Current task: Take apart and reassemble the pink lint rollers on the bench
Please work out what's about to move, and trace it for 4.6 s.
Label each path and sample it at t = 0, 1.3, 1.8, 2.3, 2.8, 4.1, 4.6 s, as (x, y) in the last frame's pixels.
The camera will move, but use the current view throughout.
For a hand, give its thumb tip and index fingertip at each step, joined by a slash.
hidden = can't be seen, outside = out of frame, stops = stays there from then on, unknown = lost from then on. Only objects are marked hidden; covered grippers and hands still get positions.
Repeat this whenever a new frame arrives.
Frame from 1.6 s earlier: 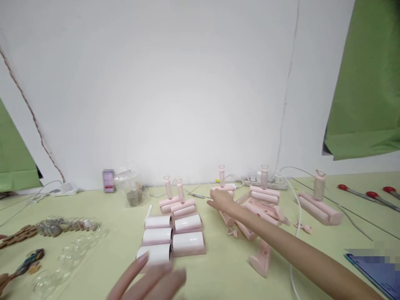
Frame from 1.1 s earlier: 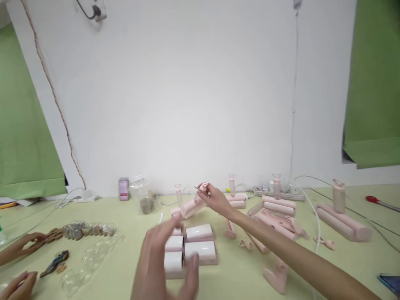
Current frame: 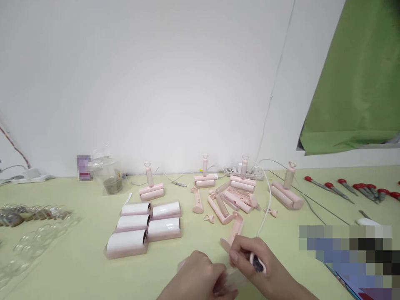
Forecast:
pink lint roller with white roll: (191, 268) (205, 248) (199, 252) (197, 275) (181, 246) (184, 224) (192, 222)
clear-handled screwdriver: (256, 263) hidden hidden (273, 225) hidden (204, 222) (215, 207)
translucent roller cover: hidden (205, 259) (206, 263) (208, 269) (210, 277) stops
translucent pink roller handle: hidden (209, 227) (243, 243) (251, 248) (227, 202) (231, 201) hidden
pink roller frame: hidden hidden (209, 252) (207, 271) (191, 244) (192, 214) (206, 210)
left hand: (224, 292)/(217, 295) (198, 261)/(191, 219) (175, 226)/(203, 232) (209, 275)/(206, 248) (190, 235)/(185, 227) (196, 221)/(186, 218) (206, 225)/(197, 218)
right hand: (228, 253)/(238, 268) (202, 238)/(205, 230) (242, 252)/(232, 236) (242, 220)/(241, 238) (230, 206)/(226, 197) (203, 222)/(201, 230) (203, 219)/(207, 218)

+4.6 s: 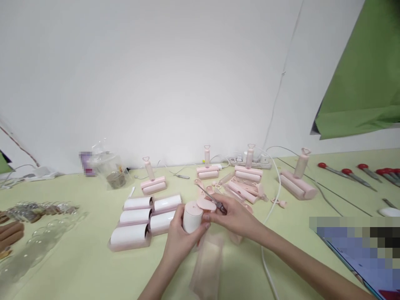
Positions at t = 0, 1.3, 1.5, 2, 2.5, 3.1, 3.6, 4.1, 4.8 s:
pink lint roller with white roll: (193, 217) (198, 252) (199, 250) (195, 275) (208, 247) (210, 235) (213, 252) (218, 269) (130, 260)
clear-handled screwdriver: (216, 203) (232, 254) (233, 256) (234, 258) (239, 218) (238, 198) (271, 214) (269, 213) hidden
translucent roller cover: (208, 267) (208, 267) (208, 267) (208, 267) (208, 267) (208, 267) (208, 267) (169, 271) (129, 275)
pink roller frame: (207, 206) (225, 201) stops
left hand: (207, 222)/(197, 214) (204, 255)/(196, 234) (207, 252)/(199, 232) (189, 285)/(188, 258) (220, 256)/(215, 231) (222, 230)/(214, 217) (219, 248)/(202, 220) (236, 291)/(209, 231) (129, 270)/(136, 242)
right hand: (203, 216)/(208, 215) (231, 256)/(227, 270) (232, 257)/(232, 276) (230, 258)/(236, 280) (242, 204)/(238, 210) (249, 184)/(237, 194) (291, 182)/(272, 200) (285, 184)/(272, 201) (147, 173)/(150, 169)

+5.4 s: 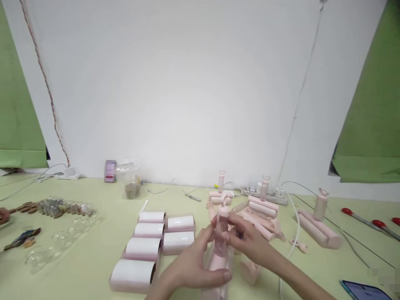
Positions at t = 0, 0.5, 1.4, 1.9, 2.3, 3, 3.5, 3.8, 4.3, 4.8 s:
pink lint roller with white roll: (217, 271) (211, 294) outside (228, 276) (229, 273) (247, 252) (229, 274) (223, 275) (223, 297) (200, 249)
clear-handled screwdriver: hidden (244, 243) (253, 214) (268, 229) (281, 232) (334, 243) (330, 256) (327, 263) (323, 274) (267, 236)
translucent roller cover: hidden hidden hidden (226, 295) (228, 291) (229, 284) hidden hidden hidden (234, 290)
translucent pink roller handle: (221, 236) (213, 251) (220, 263) (228, 249) (229, 244) (293, 229) (269, 275) (267, 274) (289, 272) (255, 234)
pink roller frame: hidden hidden hidden hidden hidden (255, 251) (234, 276) (230, 278) outside (210, 248)
left hand: (226, 279)/(218, 220) (217, 257)/(214, 262) (219, 281)/(220, 271) (217, 271)/(219, 244) (219, 279)/(214, 242) (221, 288)/(214, 242) (223, 260)/(233, 262) (236, 283)/(231, 262) outside/(235, 299) (210, 247)/(202, 233)
right hand: (220, 233)/(214, 226) (235, 240)/(222, 234) (241, 217)/(254, 227) (258, 231)/(259, 231) (269, 249)/(270, 241) (286, 229)/(280, 224) (267, 293)/(262, 272) (255, 273)/(254, 272) (284, 245)/(276, 264) (261, 237)/(261, 229)

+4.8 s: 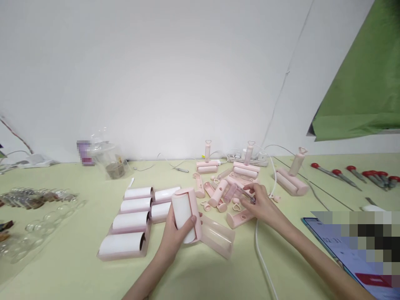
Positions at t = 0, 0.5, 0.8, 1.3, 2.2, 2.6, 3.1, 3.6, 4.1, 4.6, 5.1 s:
pink lint roller with white roll: (186, 217) (194, 218) (194, 217) (197, 219) (198, 221) (189, 211) (188, 209) (173, 209) (175, 217) (209, 204) (205, 216)
clear-handled screwdriver: (248, 196) (224, 228) (224, 228) (224, 225) (223, 224) (206, 210) (202, 208) (200, 205) (199, 201) (238, 193) (250, 187)
translucent pink roller handle: (238, 196) (233, 213) stops
pink roller frame: (195, 214) (201, 204) (202, 203) (206, 208) (204, 207) (193, 199) (189, 206) (185, 214) (181, 223) (226, 200) (231, 196)
left hand: (195, 213)/(187, 202) (197, 224)/(193, 207) (198, 225)/(193, 209) (195, 230)/(196, 212) (200, 232)/(199, 219) (190, 219)/(186, 207) (192, 214)/(184, 208) (179, 206)/(175, 206) (183, 214)/(184, 208) (221, 211)/(212, 196) (206, 222)/(207, 209)
right hand: (242, 197)/(243, 190) (223, 232)/(211, 229) (222, 231)/(210, 229) (222, 229)/(212, 224) (215, 223)/(207, 200) (201, 214)/(193, 196) (198, 213)/(195, 195) (183, 207)/(184, 186) (184, 202)/(187, 187) (219, 200)/(225, 195) (241, 187)/(241, 184)

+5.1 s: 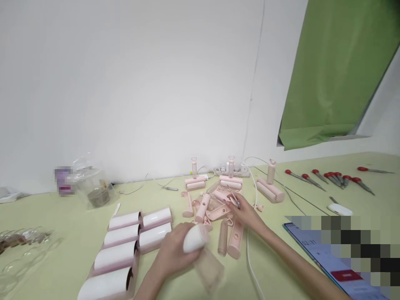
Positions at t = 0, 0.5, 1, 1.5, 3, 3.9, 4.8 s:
pink lint roller with white roll: (196, 238) (191, 247) (186, 236) (186, 239) (185, 258) (207, 232) (189, 269)
clear-handled screwdriver: (236, 201) (213, 252) (214, 238) (212, 246) (217, 250) hidden hidden
translucent roller cover: (209, 268) (209, 268) (209, 268) (209, 268) (209, 268) (209, 268) (194, 281)
left hand: (197, 245)/(198, 230) (188, 255)/(192, 233) (189, 239)/(186, 219) (189, 240)/(187, 221) (191, 268)/(185, 263) (214, 244)/(210, 219) (183, 283)/(193, 254)
right hand: (228, 202)/(228, 199) (218, 274)/(211, 259) (216, 243)/(214, 253) (212, 246)/(208, 261) (219, 248)/(234, 272) (215, 222)/(220, 232) unknown

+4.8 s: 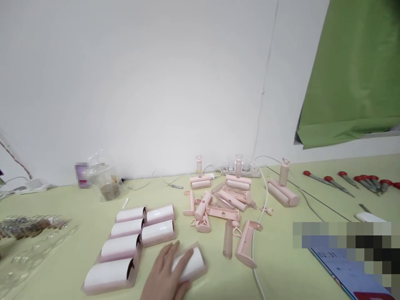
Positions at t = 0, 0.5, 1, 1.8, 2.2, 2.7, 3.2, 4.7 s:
pink lint roller with white roll: (189, 264) (175, 255) (158, 244) stops
pink lint roller with white roll: (201, 182) (201, 182) (193, 176) (189, 299) (188, 274) (195, 272) (221, 260) (208, 286)
clear-handled screwdriver: hidden hidden hidden (234, 240) (249, 270) (246, 229) hidden (223, 239)
translucent roller cover: (193, 276) hidden hidden (158, 254) stops
translucent roller cover: hidden hidden hidden hidden hidden hidden (214, 275) (199, 243)

